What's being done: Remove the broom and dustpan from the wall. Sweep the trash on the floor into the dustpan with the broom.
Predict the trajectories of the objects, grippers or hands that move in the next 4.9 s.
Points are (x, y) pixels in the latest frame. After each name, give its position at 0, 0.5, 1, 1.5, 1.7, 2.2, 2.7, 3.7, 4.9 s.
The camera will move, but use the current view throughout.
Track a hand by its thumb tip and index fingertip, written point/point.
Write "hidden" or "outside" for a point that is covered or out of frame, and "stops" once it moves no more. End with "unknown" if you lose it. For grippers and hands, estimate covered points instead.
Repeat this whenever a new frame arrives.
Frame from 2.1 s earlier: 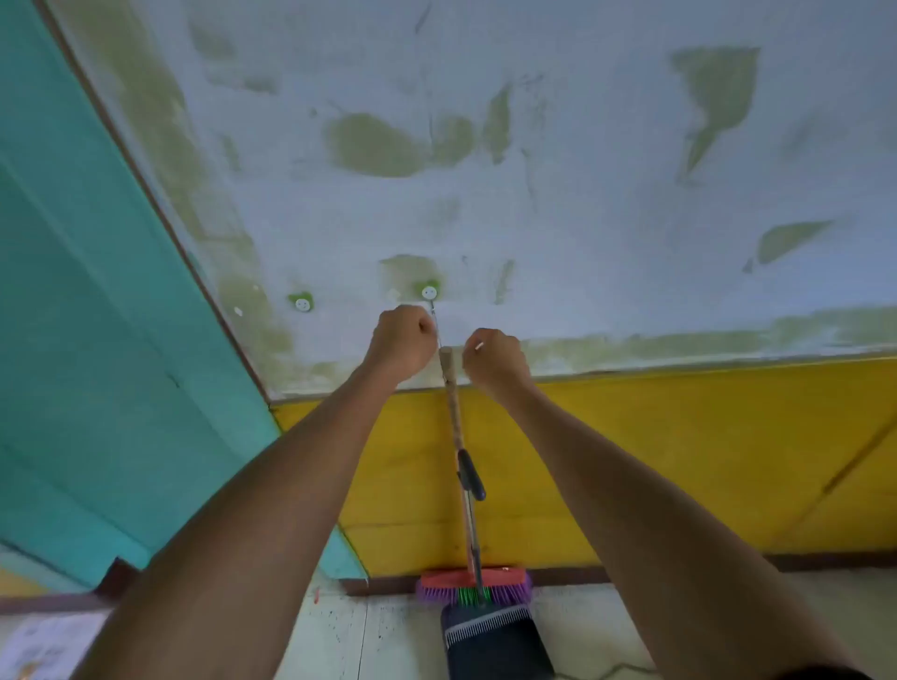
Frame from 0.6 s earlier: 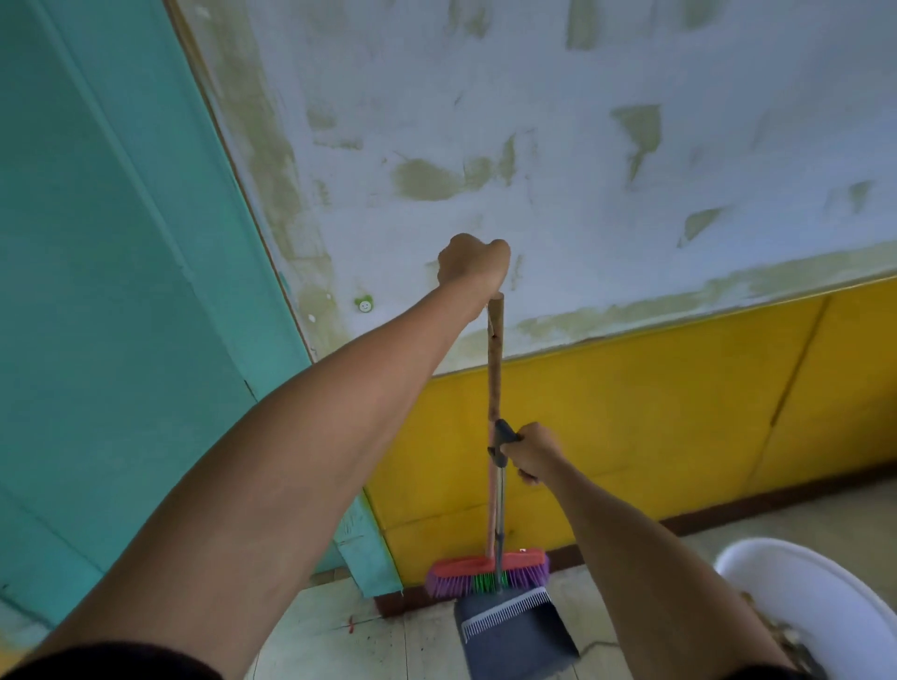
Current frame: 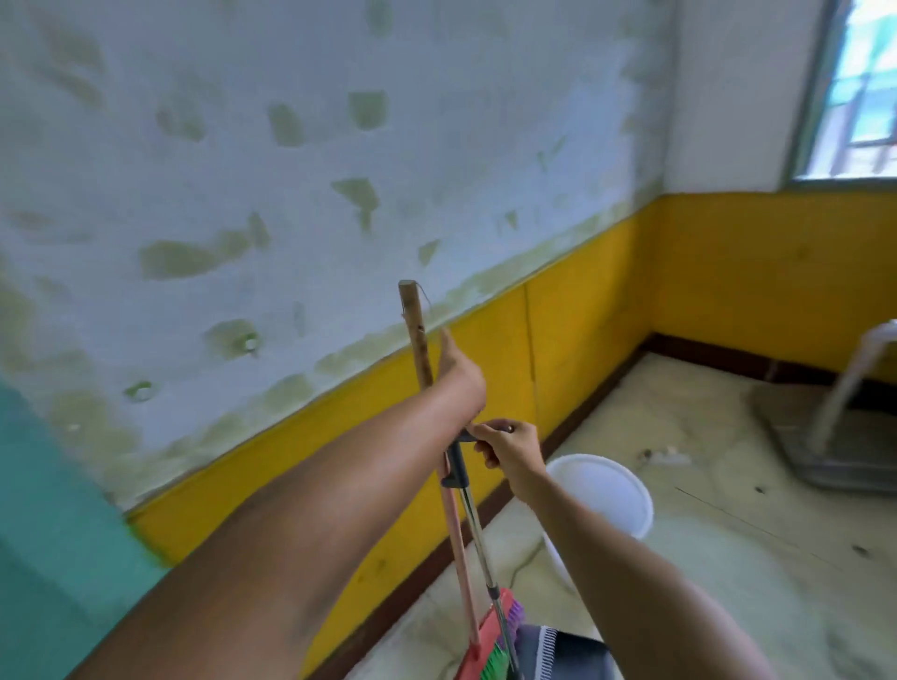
red broom with wooden handle: (454, 526) (791, 562) outside outside outside outside outside outside outside
dark gray long-handled dustpan: (554, 652) outside outside outside outside hidden hidden hidden hidden
left hand: (447, 410)/(445, 390) (780, 412)/(768, 400) outside outside outside outside outside outside outside
right hand: (468, 429)/(475, 438) (877, 425)/(830, 434) outside outside outside unknown

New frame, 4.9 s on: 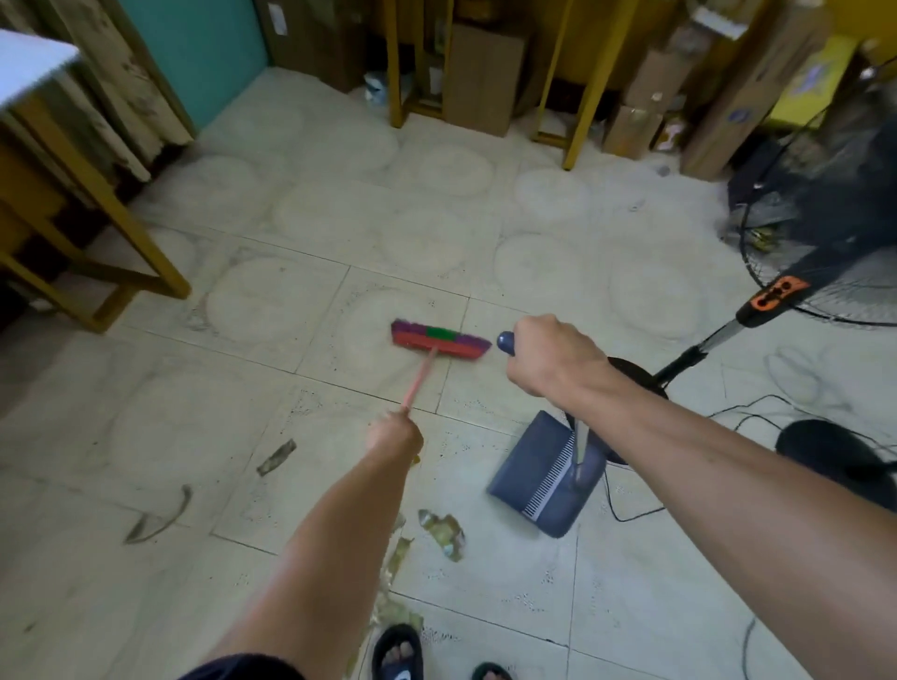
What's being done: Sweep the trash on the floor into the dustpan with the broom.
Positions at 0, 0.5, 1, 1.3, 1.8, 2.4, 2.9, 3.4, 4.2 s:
red broom with wooden handle: (418, 381) (341, 519) (310, 649) (174, 590) (153, 616) outside outside outside outside
dark gray long-handled dustpan: (549, 474) (558, 543) (654, 595) (519, 556) (377, 544) (616, 523) (561, 633) outside (391, 405)
pile of crumpled tape and paper scraps: (406, 554) (375, 597) (386, 625) (361, 604) (361, 604) (397, 611) (365, 582) stops
left hand: (398, 425)/(393, 413) (302, 590)/(314, 560) outside outside outside outside outside outside outside
right hand: (531, 358)/(529, 358) (465, 352)/(465, 349) (504, 410)/(518, 416) (369, 408)/(369, 406) (246, 441)/(241, 446) (476, 425)/(461, 425) (350, 610)/(347, 581) outside (105, 491)/(65, 519)

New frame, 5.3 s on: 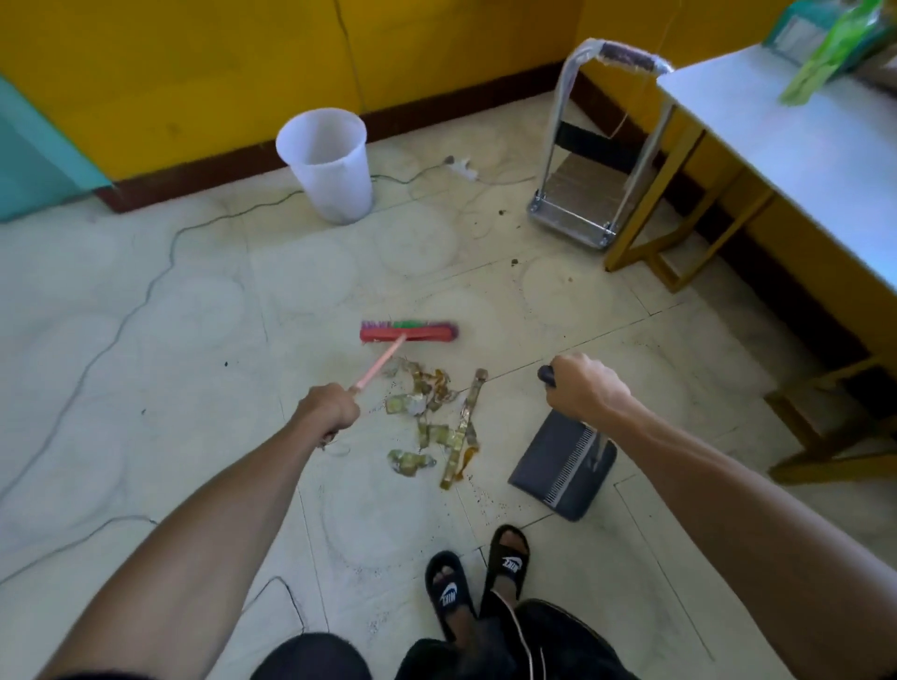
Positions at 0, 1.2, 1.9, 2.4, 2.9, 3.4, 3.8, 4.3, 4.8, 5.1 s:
red broom with wooden handle: (378, 365) (406, 423) (457, 365) (461, 417) (405, 433) (445, 459) (439, 439) (418, 409) (455, 450) (441, 424)
dark gray long-handled dustpan: (563, 464) (447, 438) (484, 448) (487, 446) (476, 473) (492, 467) (504, 469) (484, 447) (485, 458) (481, 461)
pile of crumpled tape and paper scraps: (432, 418) (428, 420) (465, 422) (476, 428) (455, 456) (473, 449) (483, 451) (466, 425) (472, 444) (468, 437)
left hand: (342, 407)/(338, 414) (401, 460)/(387, 437) (428, 403)/(426, 390) (453, 448)/(448, 429) (404, 457)/(392, 475) (454, 488)/(445, 486) (404, 453)/(425, 459) (435, 442)/(430, 445) (445, 506)/(433, 489) (432, 462)/(431, 431)
right hand: (558, 383)/(559, 394) (443, 346)/(447, 360) (497, 388)/(496, 401) (489, 368)/(491, 382) (493, 408)/(511, 419) (488, 401)/(503, 408) (499, 402)/(515, 410) (482, 387)/(506, 399) (482, 365)/(495, 381) (485, 388)/(497, 401)

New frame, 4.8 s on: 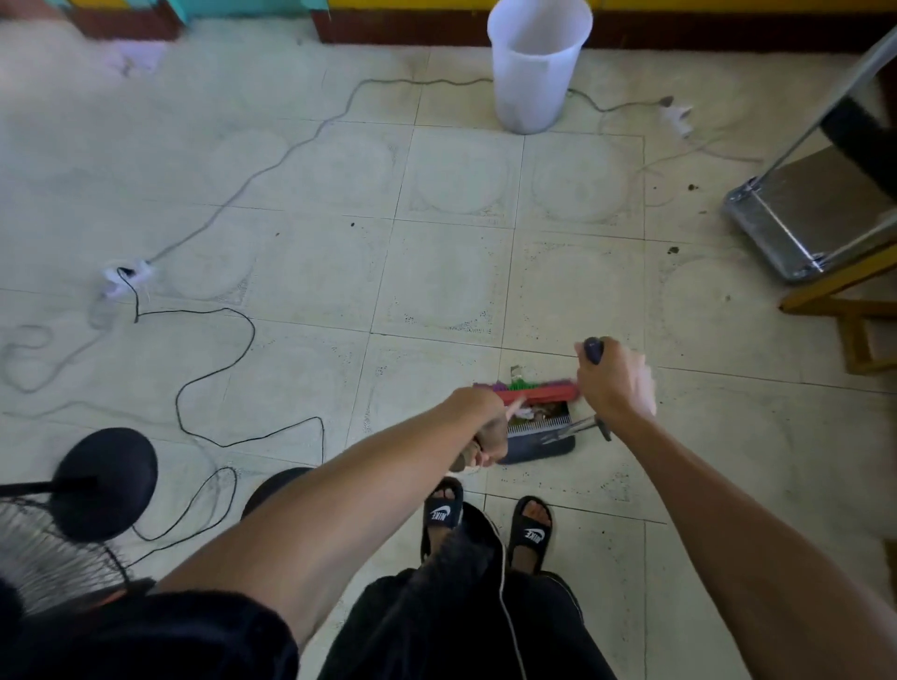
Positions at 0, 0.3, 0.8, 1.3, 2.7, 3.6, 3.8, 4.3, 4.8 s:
red broom with wooden handle: (510, 409) (510, 379) (520, 320) (526, 396) (534, 327) (529, 394) (518, 371) (557, 412) (555, 198)
dark gray long-handled dustpan: (535, 433) (529, 433) (536, 409) (542, 432) (540, 446) (556, 468) (553, 464) (582, 439) (580, 230)
pile of crumpled tape and paper scraps: (530, 414) (529, 405) (533, 385) (532, 417) (533, 425) (549, 448) (547, 444) (585, 416) (583, 196)
left hand: (475, 453)/(472, 431) (483, 408)/(496, 379) (503, 376)/(492, 365) (512, 407)/(501, 418) (494, 359)/(500, 342) (481, 398)/(503, 402) (480, 408)/(484, 404) (537, 443)/(541, 436) (538, 245)/(548, 216)
right hand: (583, 343)/(586, 366) (572, 367)/(578, 386) (580, 366)/(586, 386) (577, 376)/(583, 396) (609, 416)/(623, 439) (622, 433)/(635, 457) (622, 426)/(639, 455) (630, 378)/(634, 395) (638, 144)/(636, 167)

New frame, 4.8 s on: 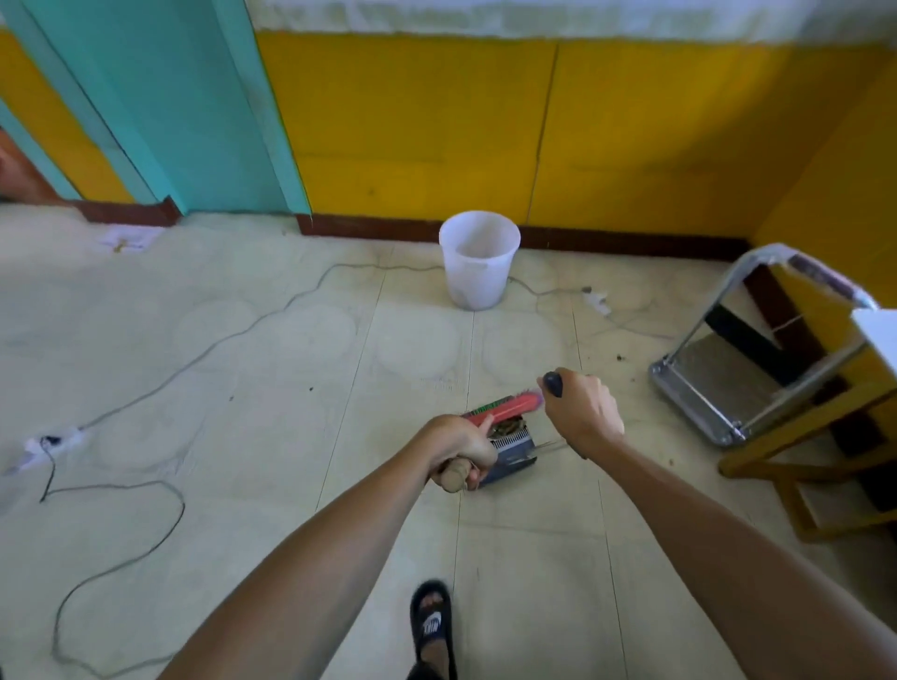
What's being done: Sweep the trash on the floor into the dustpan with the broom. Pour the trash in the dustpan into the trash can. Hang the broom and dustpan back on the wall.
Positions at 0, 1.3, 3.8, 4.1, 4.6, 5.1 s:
red broom with wooden handle: (485, 423) (435, 88) (439, 76) (435, 60) (424, 14) (374, 11)
dark gray long-handled dustpan: (510, 451) (487, 112) (470, 97) (470, 93) (486, 90) (444, 62)
pile of crumpled tape and paper scraps: (507, 428) (472, 115) (458, 119) (458, 119) hidden hidden
left hand: (470, 473)/(482, 434) (419, 111)/(420, 106) (434, 97)/(437, 106) (430, 75)/(441, 69) outside outside
right hand: (550, 381)/(552, 398) (493, 73)/(493, 72) (487, 75)/(489, 71) (497, 36)/(496, 40) outside outside

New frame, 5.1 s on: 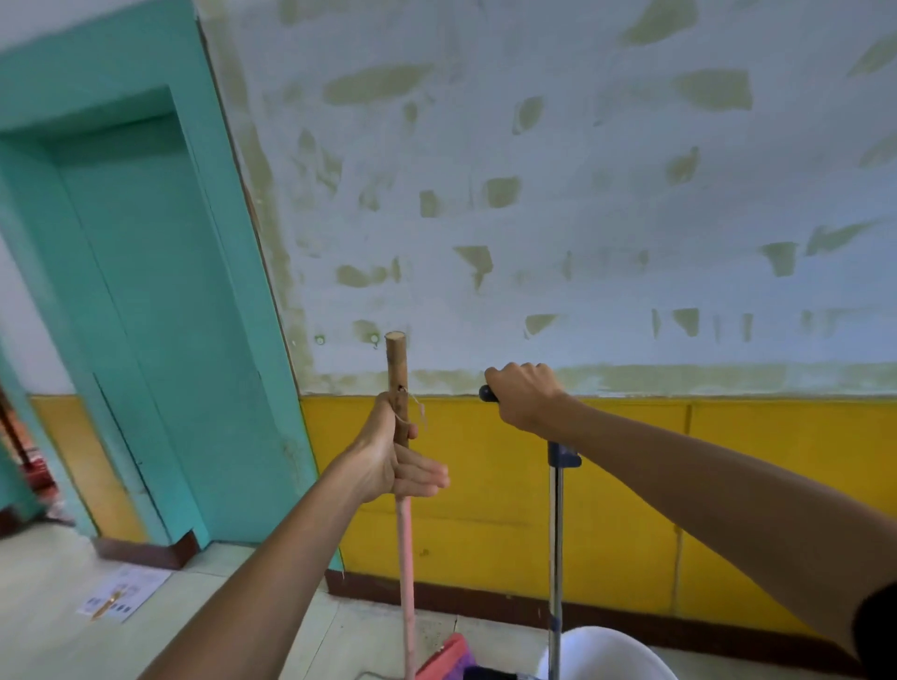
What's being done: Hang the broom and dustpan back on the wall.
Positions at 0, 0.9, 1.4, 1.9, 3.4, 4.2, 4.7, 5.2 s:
red broom with wooden handle: (405, 526) (360, 373) (380, 346) (335, 344) (355, 322) (342, 332) (333, 349) (331, 372)
dark gray long-handled dustpan: (555, 589) (407, 470) (386, 436) (372, 395) (371, 383) (357, 379) (341, 371) (336, 400)
left hand: (402, 396)/(423, 440) (362, 259)/(360, 285) (385, 256)/(371, 264) (356, 249)/(349, 268) (329, 194)/(330, 217) (340, 194)/(333, 214) (339, 228)/(333, 248) (324, 278)/(325, 274)
right hand: (512, 388)/(502, 383) (376, 293)/(384, 290) (377, 253)/(374, 254) (334, 322)/(350, 292) (340, 339)/(362, 342) (334, 351)/(363, 360) (330, 275)/(328, 276) (318, 302)/(328, 304)

